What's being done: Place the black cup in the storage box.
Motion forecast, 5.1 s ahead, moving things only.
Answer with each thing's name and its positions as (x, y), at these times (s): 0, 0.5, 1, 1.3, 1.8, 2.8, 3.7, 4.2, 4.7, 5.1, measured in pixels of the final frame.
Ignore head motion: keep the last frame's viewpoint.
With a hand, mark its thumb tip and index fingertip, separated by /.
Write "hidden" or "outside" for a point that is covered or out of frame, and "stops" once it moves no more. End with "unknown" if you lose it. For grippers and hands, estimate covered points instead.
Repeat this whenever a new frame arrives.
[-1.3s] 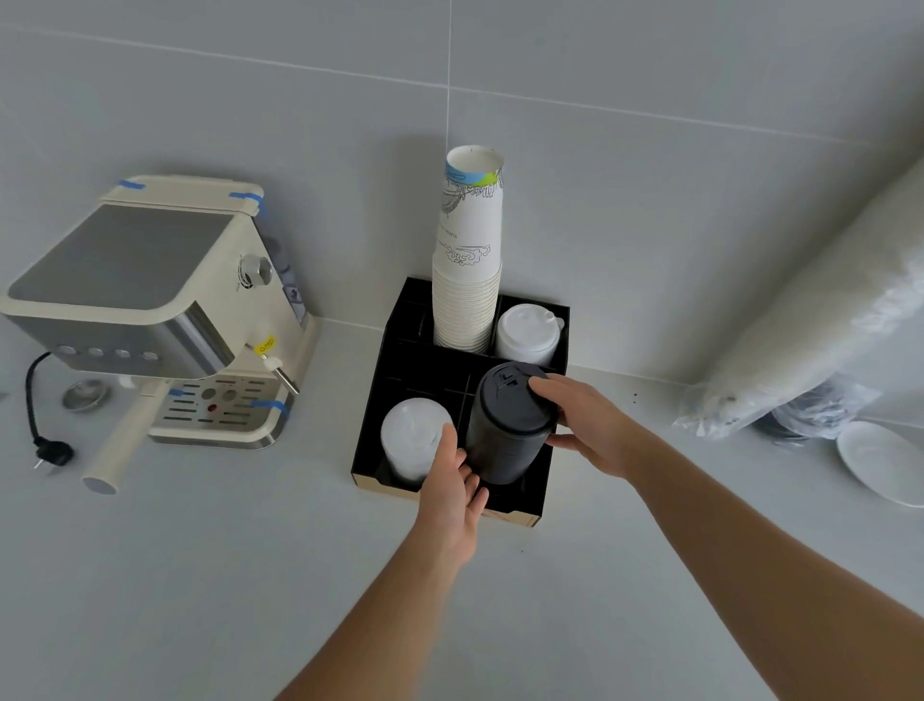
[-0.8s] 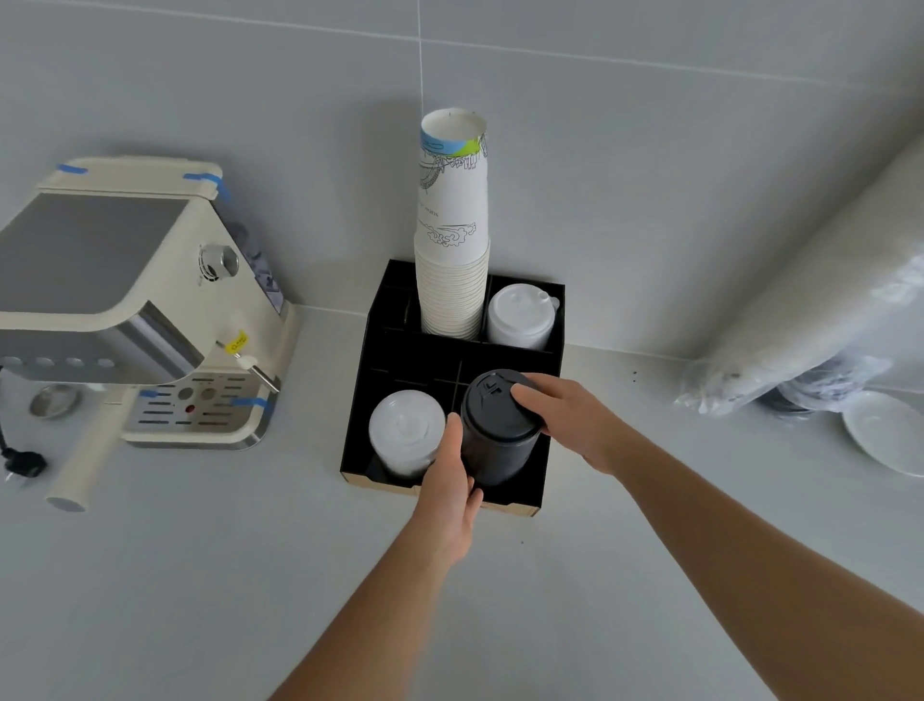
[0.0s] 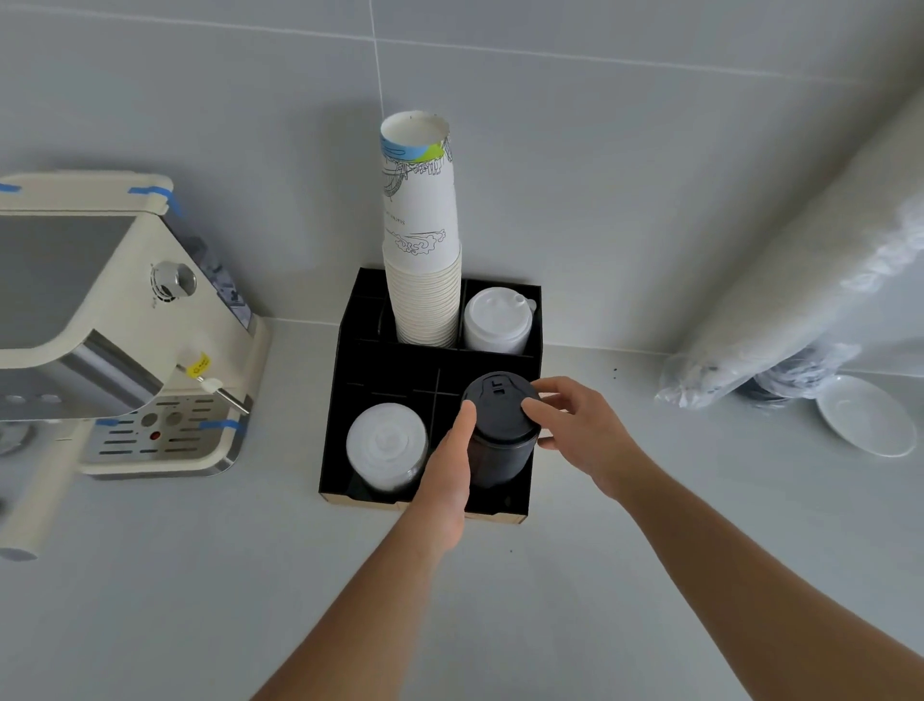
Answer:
left hand: (476, 407)/(490, 419) (453, 397)/(477, 423) (453, 400)/(474, 421) (481, 410)/(488, 423) (478, 413)/(485, 428) (376, 445)/(378, 443) (371, 445)/(363, 455) (339, 432)/(343, 425) (443, 335)/(441, 324) (484, 334)/(486, 306)
right hand: (524, 401)/(520, 394) (517, 401)/(517, 397) (516, 404)/(516, 399) (521, 407)/(521, 406) (530, 399)/(533, 387) (407, 475)/(420, 485) (405, 460)/(389, 456) (497, 434)/(475, 422) (540, 319)/(535, 310) (508, 324)/(526, 289)

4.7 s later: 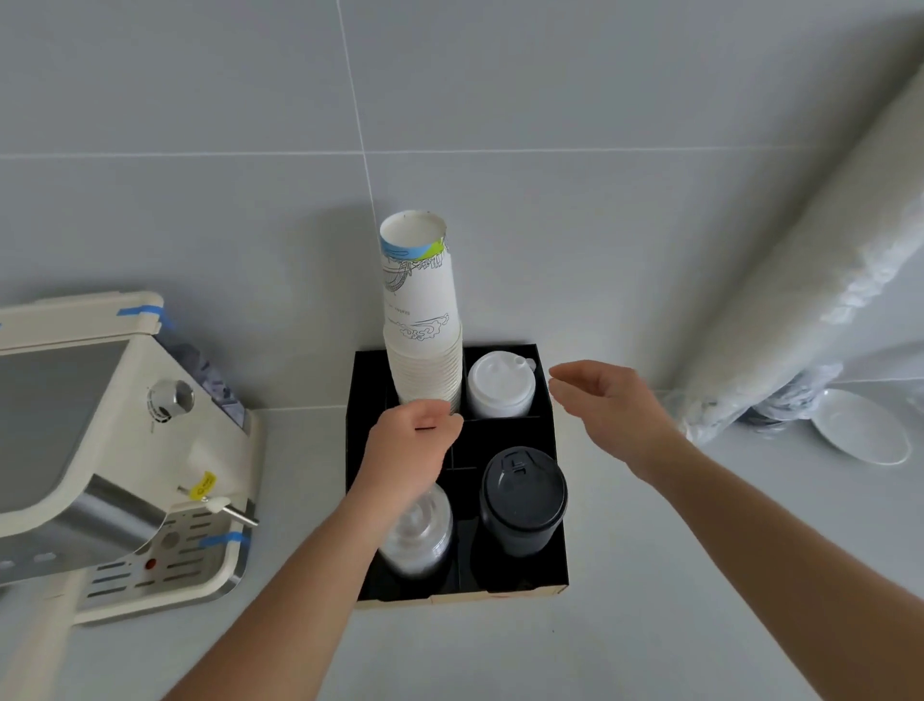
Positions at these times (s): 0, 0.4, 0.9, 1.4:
left hand: (457, 415)/(452, 401) (494, 403)/(490, 374) (488, 412)/(498, 390) (479, 400)/(500, 387)
right hand: (551, 386)/(545, 378) (515, 391)/(525, 351) stops

